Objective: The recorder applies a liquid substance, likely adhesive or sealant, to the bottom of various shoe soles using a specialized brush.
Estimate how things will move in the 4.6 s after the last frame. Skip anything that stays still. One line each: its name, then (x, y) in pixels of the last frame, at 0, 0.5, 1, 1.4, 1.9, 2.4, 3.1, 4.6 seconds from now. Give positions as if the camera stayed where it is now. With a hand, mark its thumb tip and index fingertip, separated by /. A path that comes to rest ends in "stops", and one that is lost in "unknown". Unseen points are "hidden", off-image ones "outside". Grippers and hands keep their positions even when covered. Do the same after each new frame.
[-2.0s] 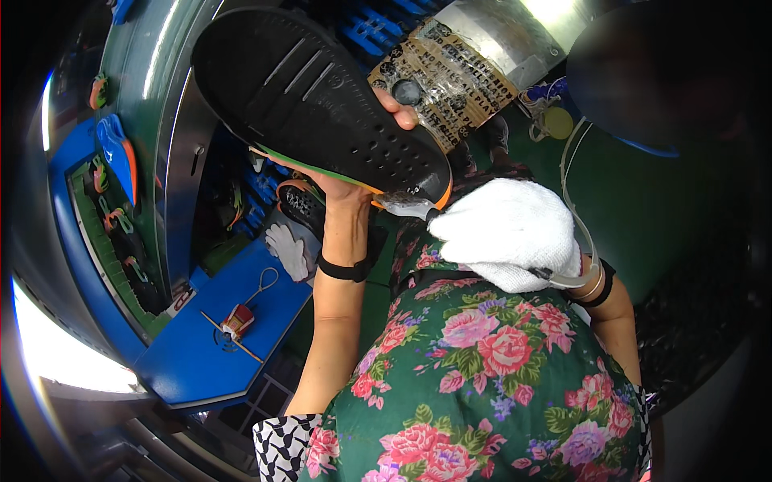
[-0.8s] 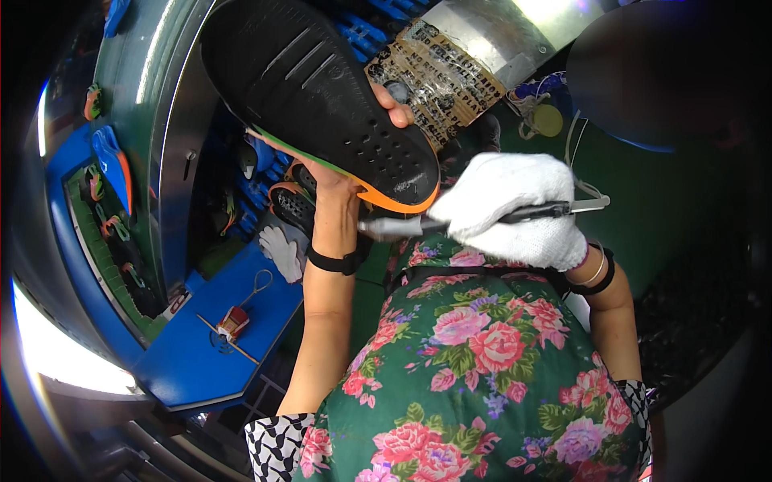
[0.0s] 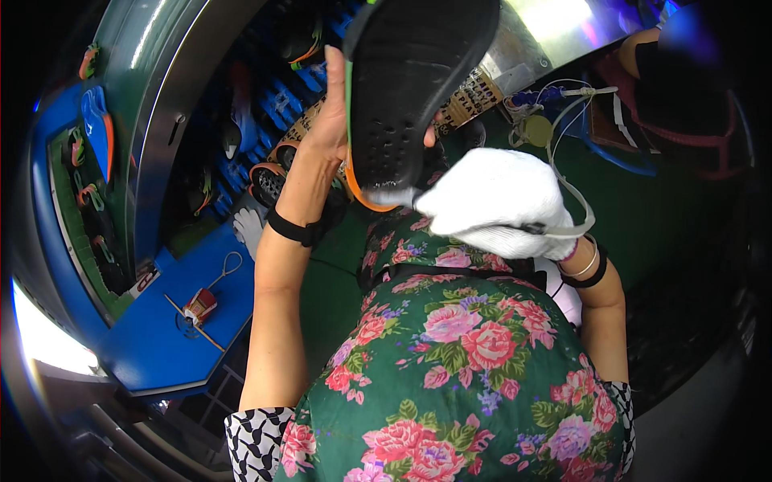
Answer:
glue brush with feed tube: (416, 198) (431, 196) (460, 131) (455, 108) (423, 28) (372, 80) (376, 132) (426, 160)
black sole with orange-green trim: (404, 90) (410, 104) (406, 113) (392, 101) (392, 91) (386, 75) (352, 48) (391, 61)
left hand: (304, 52)/(435, 68) (344, 55)/(433, 78) (401, 124)/(425, 122) (326, 121)/(392, 88) (345, 105)/(427, 82) (344, 103)/(422, 86) (314, 66)/(412, 33) (311, 67)/(421, 43)
right hand: (451, 235)/(441, 227) (455, 198)/(451, 190) (469, 163)/(464, 148) (475, 160)/(484, 137) (447, 117)/(424, 77) (421, 143)/(407, 119) (426, 166)/(406, 141) (459, 203)/(441, 196)

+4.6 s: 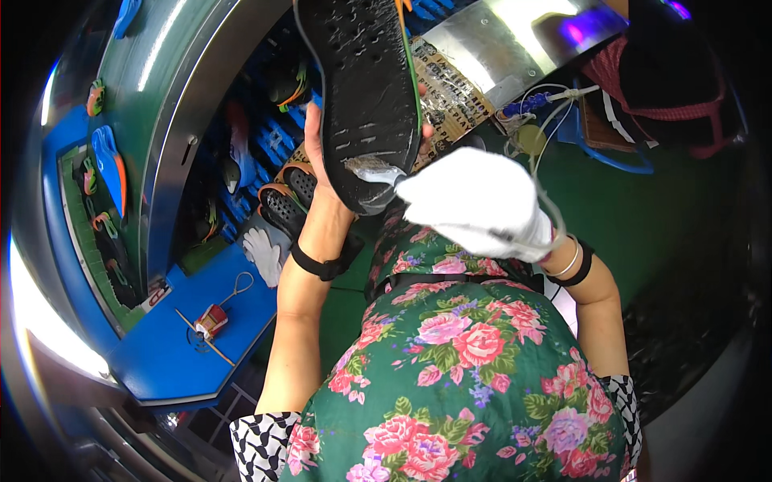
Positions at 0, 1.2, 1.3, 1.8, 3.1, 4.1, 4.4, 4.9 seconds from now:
glue brush with feed tube: (398, 180) (406, 188) (403, 213) (396, 206) (510, 138) (473, 107) (478, 93) (497, 81)
black sole with orange-green trim: (365, 90) (440, 103) (434, 100) (381, 75) (261, 111) (118, 43) stops
left hand: (295, 102)/(392, 70) (368, 94)/(408, 99) (362, 96)/(403, 101) (307, 75)/(392, 61) (237, 150)/(283, 111) (157, 20)/outside unknown
right hand: (433, 216)/(413, 211) (449, 239)/(420, 230) (451, 248)/(422, 243) (426, 218)/(422, 209) (529, 150)/(535, 134) (492, 107)/(482, 95) (497, 97)/(489, 84) (517, 88)/(506, 69)

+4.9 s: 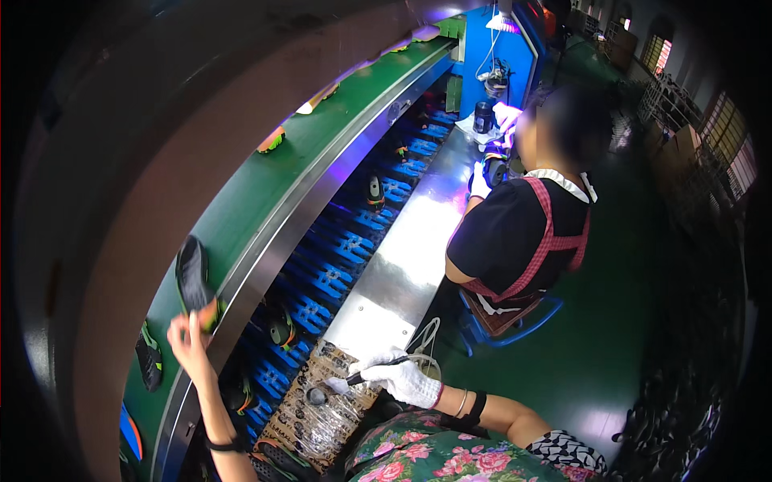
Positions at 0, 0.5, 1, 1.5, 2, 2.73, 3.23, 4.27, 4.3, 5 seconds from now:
glue brush with feed tube: (355, 380) (342, 374) (314, 381) (295, 367) (300, 371) (307, 386) (317, 412) (324, 415) (325, 415) (334, 414)
black sole with orange-green trim: (195, 283) (253, 375) (319, 396) (326, 396) (332, 397) (318, 394) (310, 391) (284, 387) (284, 387) (276, 385)
left hand: (189, 317)/(193, 323) (255, 384)/(262, 380) (274, 400)/(314, 375) (282, 408)/(315, 379) (286, 409)/(330, 373) unknown
right hand: (368, 377)/(358, 369) (360, 375)/(358, 366) (335, 387)/(333, 381) (329, 389)/(311, 380) (337, 413)/(313, 396) (337, 411)/(320, 405) (350, 424)/(333, 419) (355, 426)/(341, 423) (357, 425)/(342, 422) (358, 420)/(350, 415)

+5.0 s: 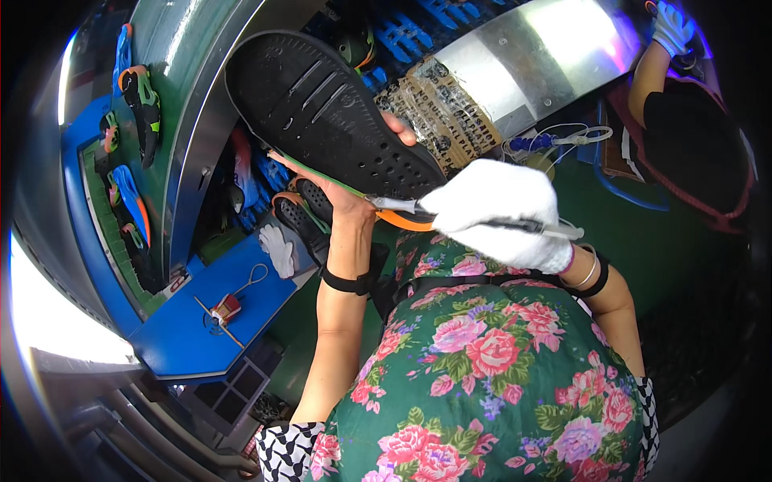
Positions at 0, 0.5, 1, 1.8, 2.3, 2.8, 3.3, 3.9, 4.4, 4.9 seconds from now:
glue brush with feed tube: (417, 207) (435, 207) (445, 214) (442, 208) (441, 203) (450, 203) (439, 216) (454, 218) (462, 223) (460, 200)
black sole with orange-green trim: (332, 127) (335, 129) (344, 124) (341, 115) (349, 110) (345, 116) (350, 115) (360, 114) (367, 109) (424, 113)
left hand: (269, 164)/(379, 116) (270, 168)/(384, 119) (273, 162)/(390, 111) (267, 163)/(385, 97) (269, 160)/(377, 77) (274, 154)/(378, 83) (300, 148)/(399, 106) (316, 140)/(405, 104) (292, 135)/(415, 107) (316, 92)/(454, 85)
right hand: (452, 230)/(445, 221) (466, 228)/(465, 224) (476, 234)/(473, 228) (477, 243)/(467, 237) (474, 248)/(462, 238) (480, 242)/(475, 238) (467, 252)/(453, 247) (485, 242)/(480, 236) (497, 245)/(493, 236) (485, 240)/(476, 232)

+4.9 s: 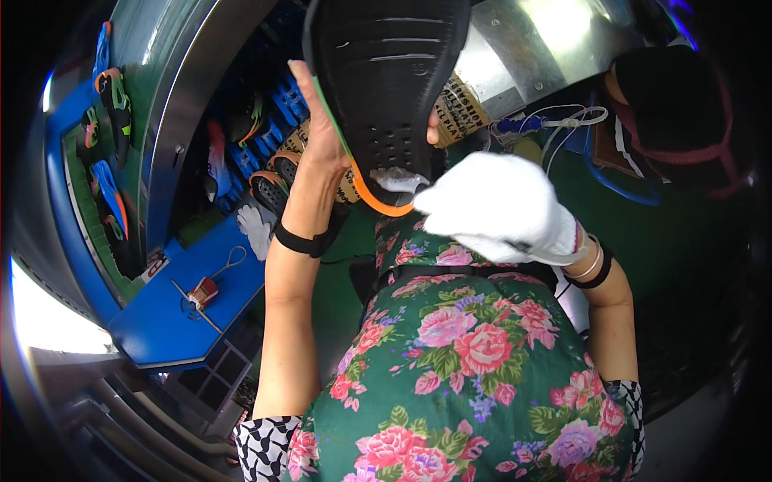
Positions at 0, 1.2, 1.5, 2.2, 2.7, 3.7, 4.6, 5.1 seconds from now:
glue brush with feed tube: (420, 188) (478, 107) (455, 102) (459, 116) (403, 60) (402, 89) (417, 138) (409, 176)
black sole with orange-green trim: (386, 90) (431, 100) (435, 100) (416, 99) (418, 95) (366, 70) (338, 57) (334, 65)
left hand: (268, 73)/(423, 60) (367, 58)/(454, 72) (419, 102)/(448, 88) (362, 111)/(427, 96) (366, 123)/(443, 101) (324, 89)/(415, 45) (299, 69)/(393, 20) (280, 87)/(377, 28)
right hand: (449, 234)/(436, 225) (505, 118)/(498, 99) (483, 120)/(474, 108) (492, 155)/(491, 140) (439, 154)/(405, 115) (440, 153)/(419, 135) (459, 174)/(452, 159) (444, 213)/(434, 208)

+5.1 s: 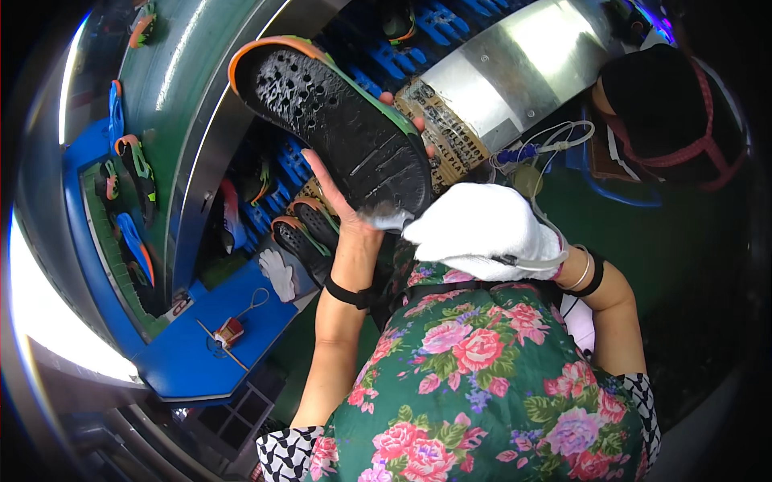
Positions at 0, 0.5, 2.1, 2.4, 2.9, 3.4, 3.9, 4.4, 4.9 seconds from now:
glue brush with feed tube: (407, 224) (416, 261) (426, 138) (416, 185) (442, 188) (374, 77) (471, 104) (454, 198) (456, 135)
black sole with orange-green trim: (338, 130) (368, 133) (404, 138) (399, 138) (399, 127) (459, 171) (425, 144) (365, 132) (167, 81)
left hand: (294, 152)/(370, 93) (302, 143)/(405, 103) (360, 137)/(416, 124) (361, 140)/(407, 122) (355, 132)/(399, 118) (423, 157)/(470, 160) (385, 139)/(446, 133) (305, 144)/(393, 111) (138, 143)/(183, 75)
right hand: (439, 252)/(429, 249) (449, 272)/(440, 267) (455, 154)/(446, 144) (445, 219)/(427, 218) (477, 187)/(473, 185) (421, 74)/(398, 81) (502, 116)/(490, 104) (481, 201)/(481, 195) (478, 142)/(475, 135)

